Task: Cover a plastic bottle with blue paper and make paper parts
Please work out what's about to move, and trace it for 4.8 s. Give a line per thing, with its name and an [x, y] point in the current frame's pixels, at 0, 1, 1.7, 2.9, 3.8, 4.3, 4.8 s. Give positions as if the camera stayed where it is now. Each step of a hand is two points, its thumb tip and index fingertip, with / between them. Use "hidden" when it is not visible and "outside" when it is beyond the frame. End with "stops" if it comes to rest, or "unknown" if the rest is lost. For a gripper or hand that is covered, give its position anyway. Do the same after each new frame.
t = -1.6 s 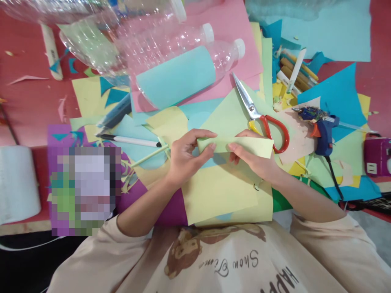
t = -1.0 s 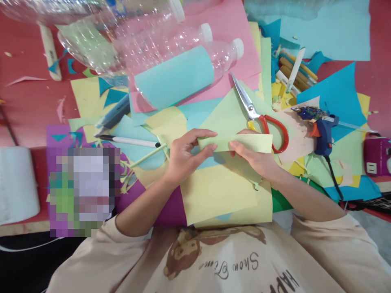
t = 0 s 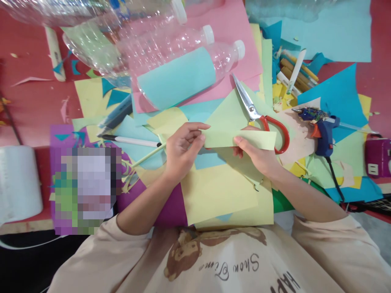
light green paper strip: [239, 138] [239, 135] [241, 136] [234, 142] [220, 144] [216, 150] [219, 149]
left hand: [204, 134]/[208, 130] [206, 135]/[198, 120] [208, 136]/[204, 122] [220, 144]/[214, 161] [215, 141]/[208, 161] [211, 153]/[209, 165] [213, 140]/[216, 153]
right hand: [233, 137]/[238, 146] [234, 133]/[240, 143] [237, 133]/[239, 145] [230, 143]/[237, 151] [232, 148]/[232, 143] [226, 155]/[231, 151] [227, 152]/[235, 149]

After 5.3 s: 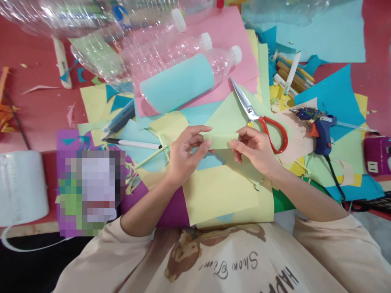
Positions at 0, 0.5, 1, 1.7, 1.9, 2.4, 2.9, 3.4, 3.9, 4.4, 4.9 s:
left hand: [212, 141]/[210, 131] [211, 139]/[210, 132] [208, 139]/[208, 132] [208, 140]/[211, 134] [210, 141]/[211, 136] [210, 135]/[207, 131] [211, 133]/[208, 130] [210, 134]/[208, 130] [203, 134]/[205, 133] [198, 136]/[205, 131] [216, 139]/[207, 139]
right hand: [229, 144]/[238, 144] [230, 142]/[240, 144] [232, 140]/[238, 143] [236, 138]/[242, 146] [236, 137]/[241, 145] [233, 135]/[234, 138] [232, 138]/[229, 133] [233, 138]/[228, 128] [232, 140]/[225, 130] [235, 139]/[226, 128] [231, 144]/[232, 118]

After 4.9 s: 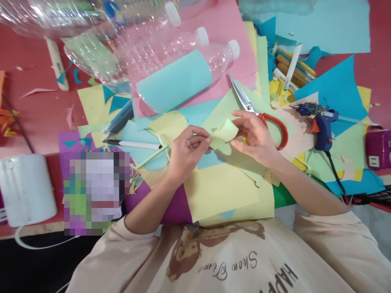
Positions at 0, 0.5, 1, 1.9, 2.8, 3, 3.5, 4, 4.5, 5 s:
light green paper strip: [224, 134] [234, 129] [233, 132] [232, 142] [215, 149] [214, 149] [217, 151] [223, 164] [225, 166] [226, 166]
scissors with red and yellow handles: [254, 112] [254, 112] [254, 112] [254, 112] [254, 116] [260, 116] [292, 153] [272, 154] [266, 153] [267, 152]
left hand: [215, 138]/[206, 138] [225, 154]/[216, 155] [224, 157]/[230, 145] [221, 171]/[230, 141] [215, 144]/[220, 135] [210, 142]/[218, 135] [215, 148]/[218, 132] [219, 156]/[228, 140] stops
right hand: [230, 143]/[230, 116] [236, 127]/[240, 140] [235, 132]/[241, 136] [237, 130]/[242, 135] [252, 133]/[257, 111] [260, 132]/[262, 117] [289, 175]/[293, 153] [275, 171]/[273, 152] [269, 171]/[265, 150] [269, 168]/[264, 150]

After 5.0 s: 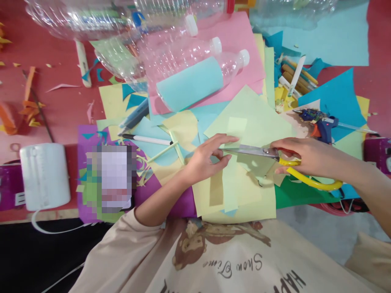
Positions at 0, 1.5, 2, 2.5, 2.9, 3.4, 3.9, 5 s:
light green paper strip: [232, 163] [225, 150] [223, 144] [227, 146] [229, 148] stops
scissors with red and yellow handles: [270, 152] [275, 126] [271, 126] stops
left hand: [226, 155]/[237, 141] [220, 146]/[225, 129] [221, 145]/[225, 128] [223, 144]/[229, 134] [222, 157]/[228, 152] [220, 162]/[227, 153] [219, 165]/[229, 156] [216, 165]/[230, 157]
right hand: [272, 168]/[268, 151] [278, 138]/[278, 128] [273, 142]/[273, 131] [242, 169]/[242, 175] [246, 151]/[244, 145] [243, 157]/[237, 153] [240, 161]/[231, 154] [241, 169]/[232, 162]

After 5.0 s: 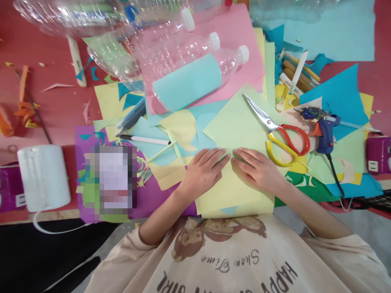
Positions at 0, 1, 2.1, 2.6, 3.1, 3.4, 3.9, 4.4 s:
white marker pen: [148, 140] [148, 140] [148, 140] [137, 118] [276, 104] [270, 111] [261, 118] [257, 125]
black marker cap: [126, 137] [126, 137] [126, 137] [103, 104] [274, 79] [261, 101] [251, 113] [246, 120]
left hand: [216, 165]/[230, 157] [217, 165]/[230, 157] [224, 172]/[223, 162] [224, 170]/[225, 163] [228, 165]/[231, 160] stops
right hand: [241, 169]/[231, 162] [240, 169]/[232, 162] [157, 143]/[158, 157] [148, 126]/[153, 134] [273, 94]/[265, 100] [259, 110]/[253, 104] [249, 120]/[243, 115] [244, 124]/[241, 121]

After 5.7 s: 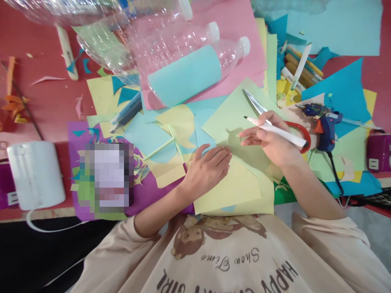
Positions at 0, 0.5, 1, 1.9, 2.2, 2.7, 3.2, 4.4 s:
white marker pen: [276, 131] [252, 139] [253, 140] [242, 150] [241, 150] [241, 150] [247, 150] [253, 148]
left hand: [226, 161]/[231, 156] [218, 157]/[231, 154] [217, 155]/[230, 154] [218, 158]/[231, 155] [217, 158]/[233, 154] [216, 158]/[231, 154] [218, 159]/[231, 157] [220, 160]/[231, 155]
right hand: [256, 129]/[257, 124] [239, 141]/[233, 132] [239, 143]/[233, 133] [239, 151]/[231, 147] [239, 152]/[231, 150] [240, 151]/[231, 150] [237, 151]/[237, 143] [236, 147]/[237, 148]

